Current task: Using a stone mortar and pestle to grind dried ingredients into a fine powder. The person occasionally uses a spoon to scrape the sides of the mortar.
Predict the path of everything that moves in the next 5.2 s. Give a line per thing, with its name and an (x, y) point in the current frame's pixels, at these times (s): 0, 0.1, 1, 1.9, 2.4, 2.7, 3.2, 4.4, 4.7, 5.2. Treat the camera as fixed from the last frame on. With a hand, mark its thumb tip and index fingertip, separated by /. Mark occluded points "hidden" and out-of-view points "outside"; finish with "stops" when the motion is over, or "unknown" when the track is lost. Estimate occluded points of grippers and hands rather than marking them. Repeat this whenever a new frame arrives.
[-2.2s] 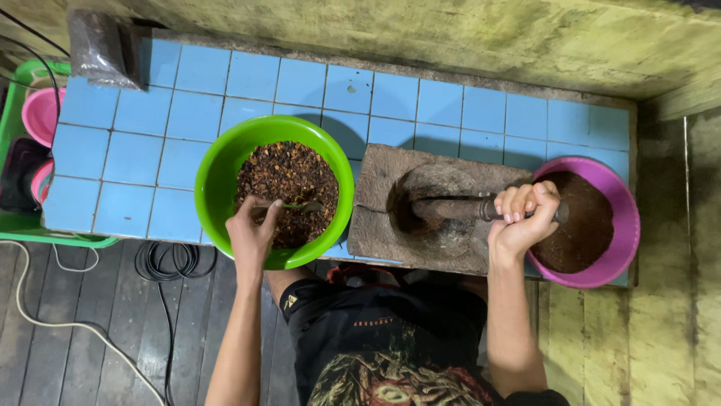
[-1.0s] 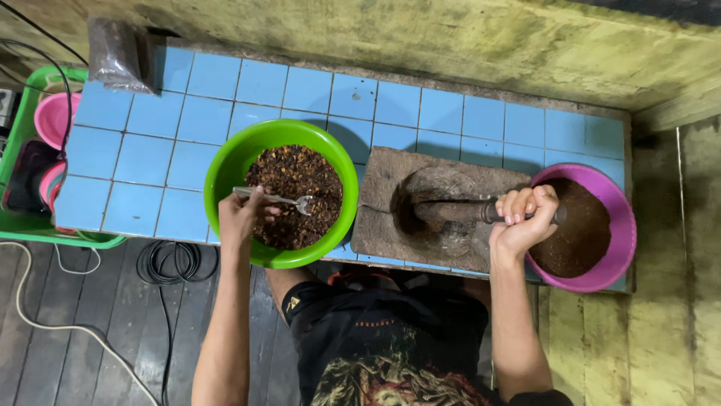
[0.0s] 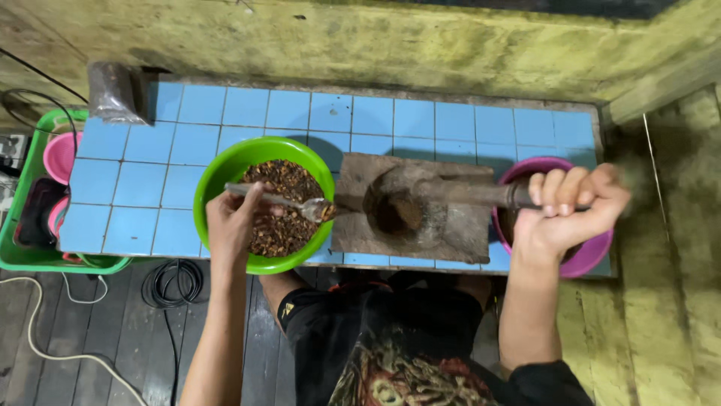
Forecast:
metal spoon: (282, 201) (302, 197) (371, 189) (356, 188) (356, 188) (358, 189) stops
long brown pestle: (496, 194) (512, 196) (469, 208) (437, 194) (425, 196) (452, 194) (425, 192) (428, 203) (441, 199) (437, 201)
left hand: (259, 183)/(271, 187) (284, 180)/(292, 183) (361, 194)/(371, 182) (343, 188)/(353, 176) (350, 189)/(359, 177) (349, 188)/(358, 177) (349, 190)/(357, 180) (350, 192)/(358, 186) stops
right hand: (594, 180)/(585, 203) (622, 182)/(608, 209) (497, 179)/(502, 207) (450, 168)/(454, 192) (433, 170)/(442, 195) (502, 164)/(495, 199) (426, 172)/(442, 196) (430, 177)/(437, 201) (456, 173)/(464, 197) (453, 181)/(459, 199)

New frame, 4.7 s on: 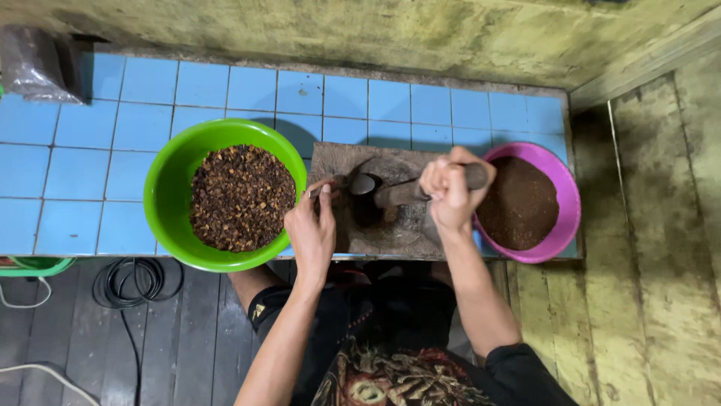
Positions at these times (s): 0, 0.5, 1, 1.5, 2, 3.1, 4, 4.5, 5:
long brown pestle: (424, 189) (420, 193) (412, 199) (405, 201) (431, 206) (403, 198) (426, 193) (410, 195) (406, 204)
right hand: (440, 162)/(448, 188) (437, 171)/(443, 191) (426, 177)/(429, 203) (405, 183)/(412, 209) (463, 188)/(464, 218) (412, 183)/(426, 179) (457, 154)/(458, 196) (422, 164)/(426, 194) (416, 178)/(417, 212)

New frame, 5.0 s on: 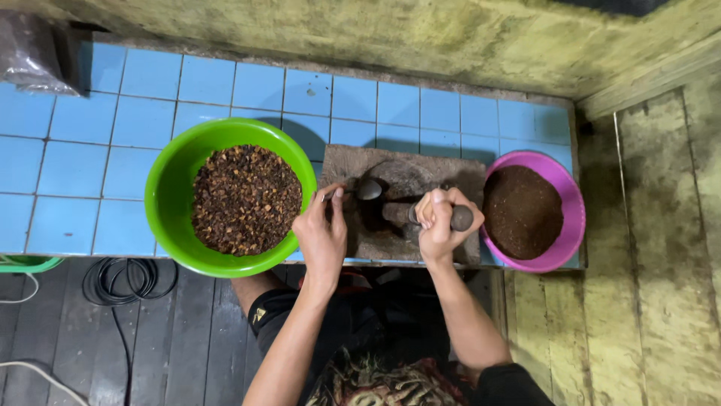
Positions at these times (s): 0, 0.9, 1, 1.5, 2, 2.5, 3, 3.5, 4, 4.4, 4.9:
long brown pestle: (420, 214) (451, 208) (465, 210) (438, 207) (428, 209) (449, 213) (437, 205) (422, 204) (430, 209) (438, 200) (423, 214)
right hand: (432, 188)/(432, 222) (488, 184)/(482, 215) (526, 190)/(513, 228) (468, 181)/(469, 210) (445, 185)/(446, 215) (481, 186)/(478, 218) (452, 171)/(457, 206) (427, 177)/(430, 208) (448, 192)/(438, 206) (453, 184)/(465, 208) (423, 194)/(430, 224)

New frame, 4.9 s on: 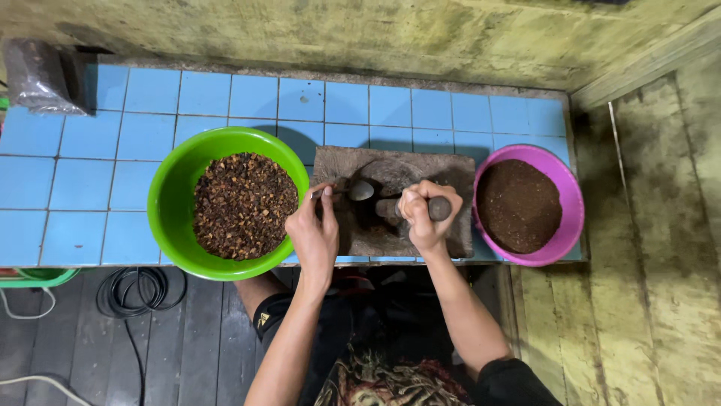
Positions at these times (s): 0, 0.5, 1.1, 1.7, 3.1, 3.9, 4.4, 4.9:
long brown pestle: (408, 209) (420, 210) (436, 206) (431, 198) (427, 202) (433, 199) (416, 196) (400, 214)
right hand: (406, 190)/(415, 219) (442, 195)/(441, 217) (465, 187)/(468, 217) (462, 175)/(467, 205) (447, 178)/(449, 210) (473, 186)/(473, 215) (429, 172)/(432, 197) (392, 204)/(402, 229)

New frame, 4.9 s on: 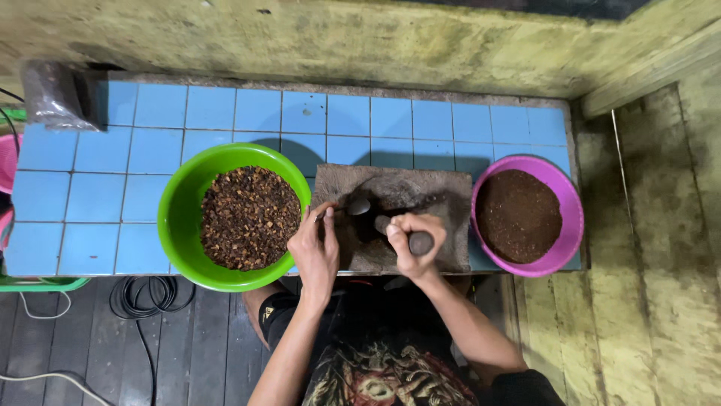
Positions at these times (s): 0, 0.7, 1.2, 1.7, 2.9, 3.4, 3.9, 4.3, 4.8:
long brown pestle: (399, 231) (413, 226) (408, 222) (419, 220) (428, 214) (413, 216) (408, 212) (405, 226) (417, 223)
right hand: (391, 222)/(400, 246) (419, 209)/(423, 235) (405, 206)/(410, 233) (431, 207)/(435, 228) (448, 193)/(453, 221) (419, 193)/(424, 219) (407, 183)/(416, 214) (405, 208)/(412, 235) (425, 208)/(427, 220)

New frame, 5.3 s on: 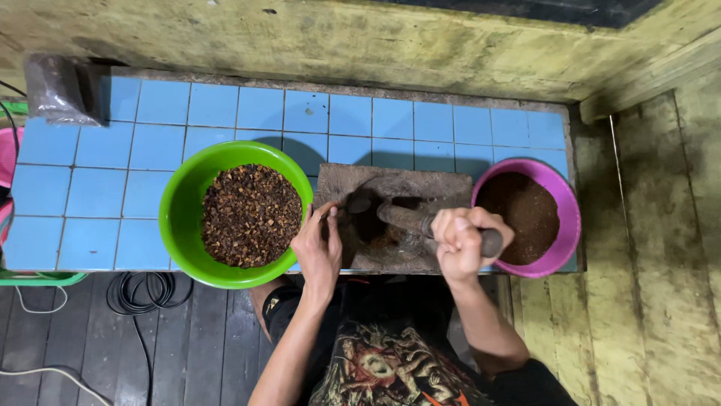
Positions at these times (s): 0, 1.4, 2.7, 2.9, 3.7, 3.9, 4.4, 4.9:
long brown pestle: (430, 226) (425, 245) (416, 220) (430, 213) (403, 215) (428, 224) (429, 235) (425, 224)
right hand: (453, 220)/(456, 249) (446, 235)/(449, 260) (426, 199)/(429, 226) (458, 195)/(458, 223) (405, 193)/(410, 219) (454, 211)/(454, 234) (450, 220)/(452, 247) (449, 215)/(458, 236)

